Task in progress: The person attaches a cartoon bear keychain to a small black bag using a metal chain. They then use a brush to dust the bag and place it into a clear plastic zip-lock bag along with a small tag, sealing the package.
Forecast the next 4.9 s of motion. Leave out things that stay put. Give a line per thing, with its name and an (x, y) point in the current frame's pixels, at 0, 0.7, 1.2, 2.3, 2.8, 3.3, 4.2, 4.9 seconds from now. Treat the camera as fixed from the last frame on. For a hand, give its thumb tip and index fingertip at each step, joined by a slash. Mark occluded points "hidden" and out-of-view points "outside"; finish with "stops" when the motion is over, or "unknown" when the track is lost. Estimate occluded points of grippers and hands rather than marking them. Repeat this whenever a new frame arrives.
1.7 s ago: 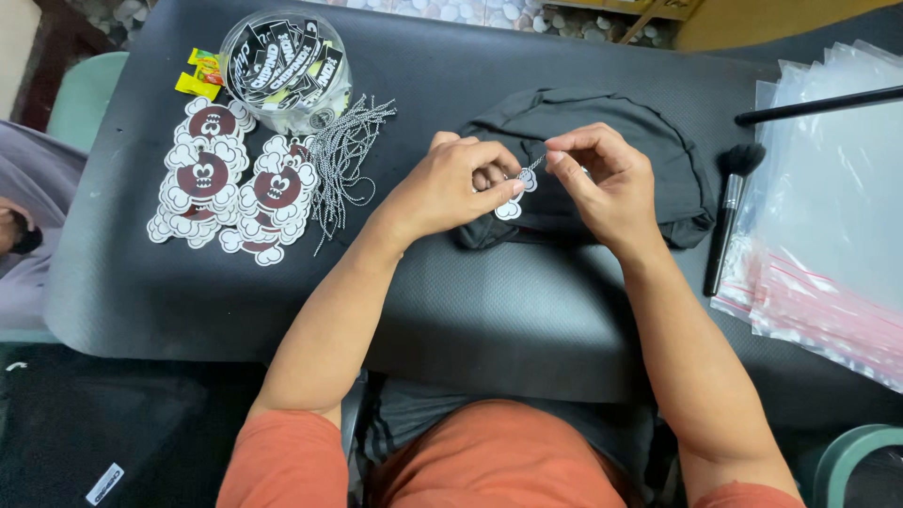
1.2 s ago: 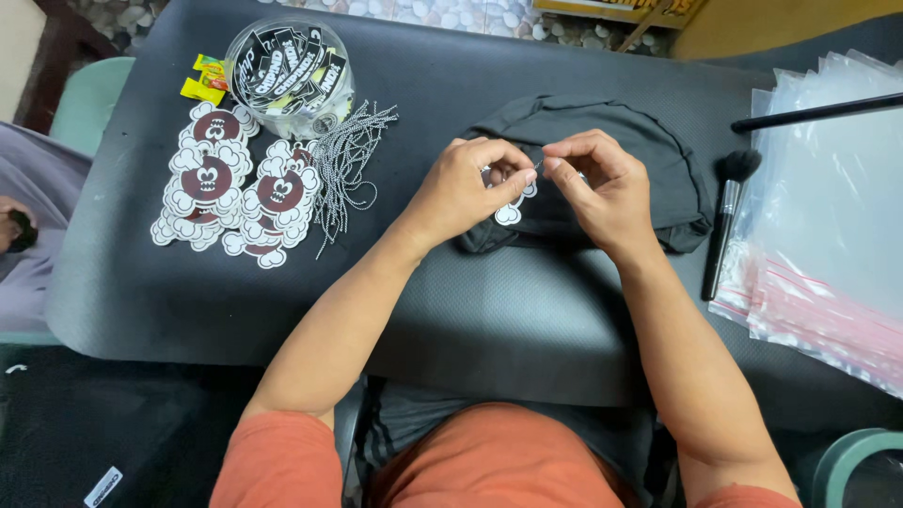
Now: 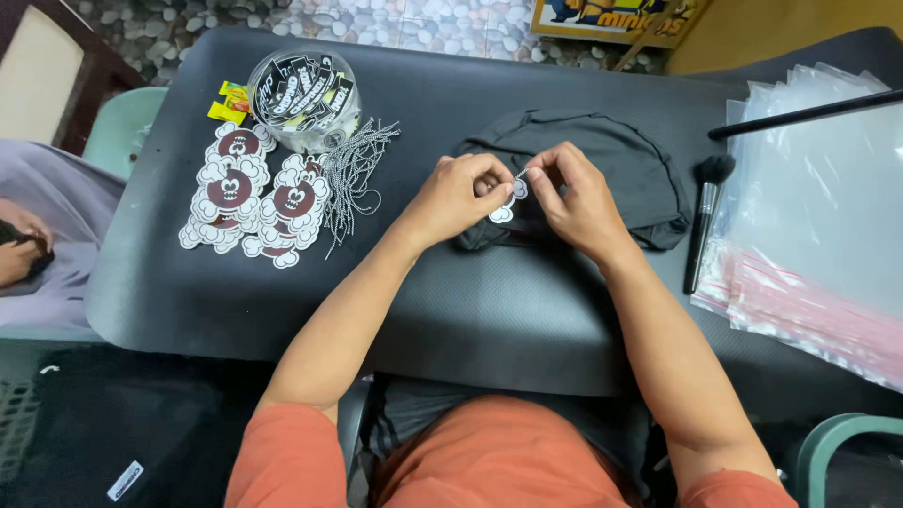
left hand: (509, 192)/(508, 186) (492, 185)/(490, 179) (500, 190)/(494, 186) (499, 191)/(492, 188) (499, 196)/(493, 191) (489, 181)/(482, 181) (493, 185)/(490, 186) (500, 188)/(499, 186)
right hand: (532, 170)/(533, 171) (521, 210)/(508, 211) (512, 191)/(503, 173) (507, 196)/(510, 177) (509, 192)/(513, 173) (507, 179)/(515, 178) (501, 181)/(498, 179) (512, 177)/(511, 181)

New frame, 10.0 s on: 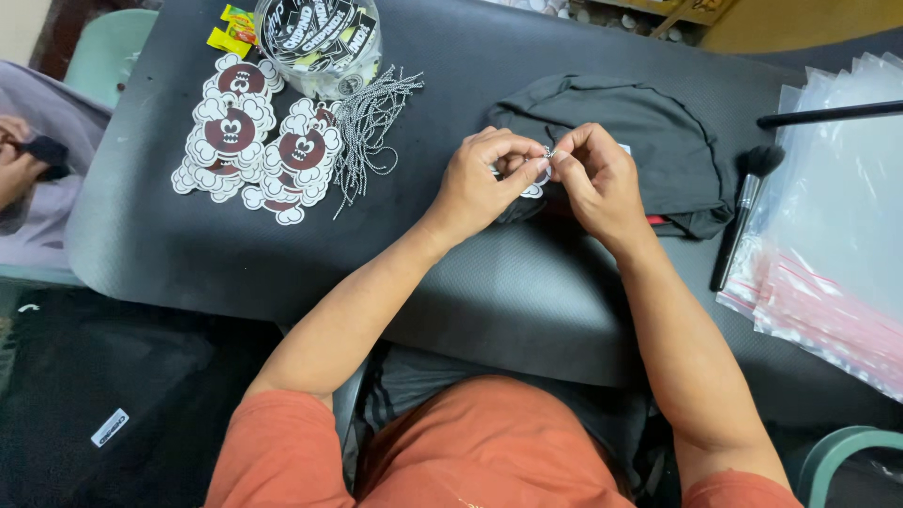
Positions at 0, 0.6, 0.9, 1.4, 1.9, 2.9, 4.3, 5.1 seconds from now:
brown and white cartoon tag with cord: (525, 171) (524, 172) (522, 172) (523, 170) (521, 171) (530, 170) (532, 146) (533, 149)
left hand: (543, 164)/(543, 156) (544, 167)/(539, 159) (540, 159)/(541, 153) (544, 160)/(540, 154) (539, 161)/(537, 154) (508, 150)/(502, 151) (511, 149)/(504, 130) (501, 151)/(491, 115)
right hand: (555, 151)/(552, 156) (555, 153)/(551, 157) (556, 153)/(552, 156) (518, 183)/(535, 184) (514, 179)/(529, 190) (540, 195)/(559, 161) (619, 143)/(634, 135) (601, 146)/(612, 146)

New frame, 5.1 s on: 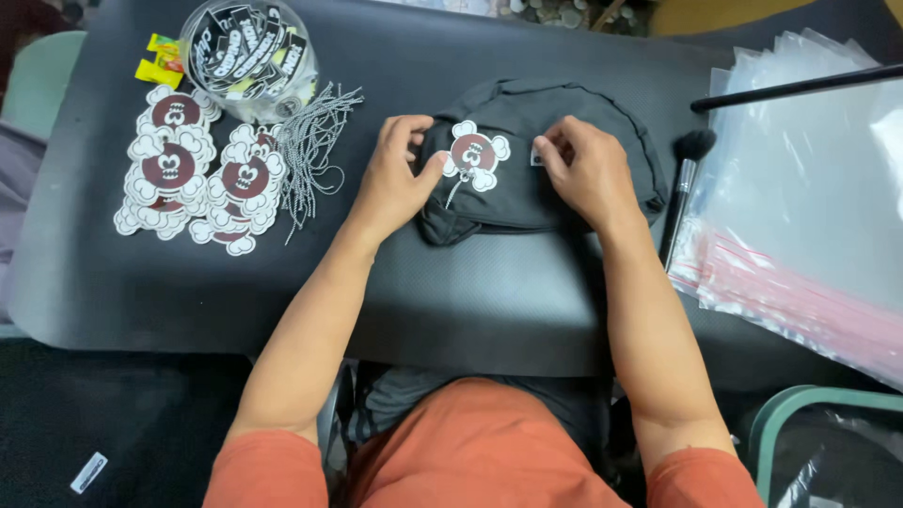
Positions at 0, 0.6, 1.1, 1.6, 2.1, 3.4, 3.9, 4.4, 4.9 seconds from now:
black makeup brush: (677, 199) (679, 195) (675, 118) (597, 95) (555, 121) (608, 113) (644, 133) (661, 117) (570, 144)
left hand: (442, 160)/(428, 126) (440, 144)/(435, 126) (476, 116)/(453, 106) (464, 103)/(454, 105) (456, 98)/(456, 99) (465, 100)/(465, 88) (495, 159)/(486, 150) (485, 130)/(486, 119) (453, 102)/(441, 90)
right hand: (539, 145)/(550, 144) (673, 196)/(696, 177) (678, 129)/(684, 109) (624, 125)/(623, 116) (580, 134)/(576, 121) (654, 114)/(645, 109) (704, 107)/(684, 122) (702, 107)/(690, 106) (629, 137)/(603, 133)

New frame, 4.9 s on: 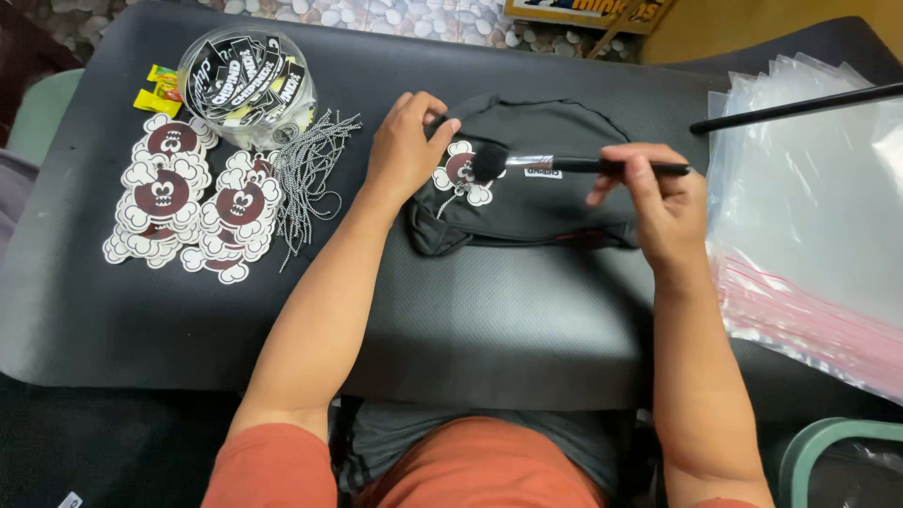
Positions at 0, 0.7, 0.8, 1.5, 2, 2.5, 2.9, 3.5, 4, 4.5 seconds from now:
small black zippered bag: (531, 174) (531, 174) (531, 174) (531, 174) (531, 174) (542, 166) (540, 167) (552, 151) (557, 84) (525, 168)
brown and white cartoon tag with cord: (464, 171) (464, 171) (464, 171) (464, 171) (464, 171) (481, 159) (481, 162) (481, 143) hidden hidden
black makeup brush: (576, 165) (590, 167) (656, 156) (618, 131) (584, 155) (679, 128) (686, 142) (710, 99) (770, 65) (648, 108)
left hand: (454, 128)/(442, 116) (470, 143)/(447, 113) (469, 149)/(447, 115) (447, 119)/(442, 111) (461, 125)/(441, 107) (491, 187)/(487, 158) (500, 207)/(488, 172) (495, 210)/(509, 160) (477, 121)/(478, 122) (487, 158)/(478, 146)
right hand: (635, 158)/(608, 155) (638, 151)/(616, 158) (697, 138)/(681, 149) (630, 141)/(630, 119) (620, 154)/(606, 155) (667, 136)/(665, 111) (649, 178)/(662, 166) (691, 132)/(708, 134) (733, 131)/(724, 96) (683, 130)/(679, 115)

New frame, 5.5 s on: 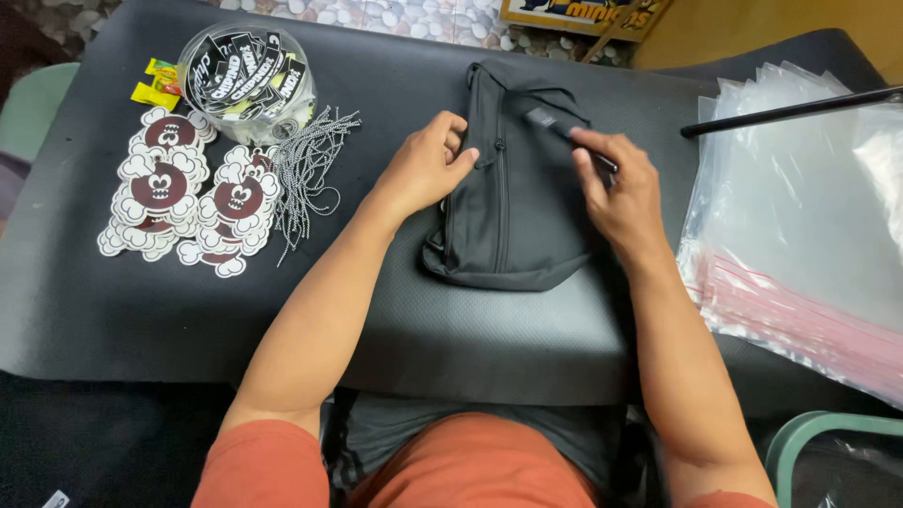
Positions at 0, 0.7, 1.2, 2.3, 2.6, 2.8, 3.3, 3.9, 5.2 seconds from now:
black makeup brush: (564, 133) (559, 195) (590, 122) (588, 166) (553, 167) (540, 129) (595, 208) (562, 173) (650, 165)
right hand: (578, 151)/(571, 133) (610, 155)/(585, 166) (620, 130)/(608, 117) (641, 142)/(611, 148) (597, 156)/(571, 153) (557, 155)/(551, 123) (624, 159)/(610, 182) (609, 152)/(583, 154) (654, 198)/(633, 196)

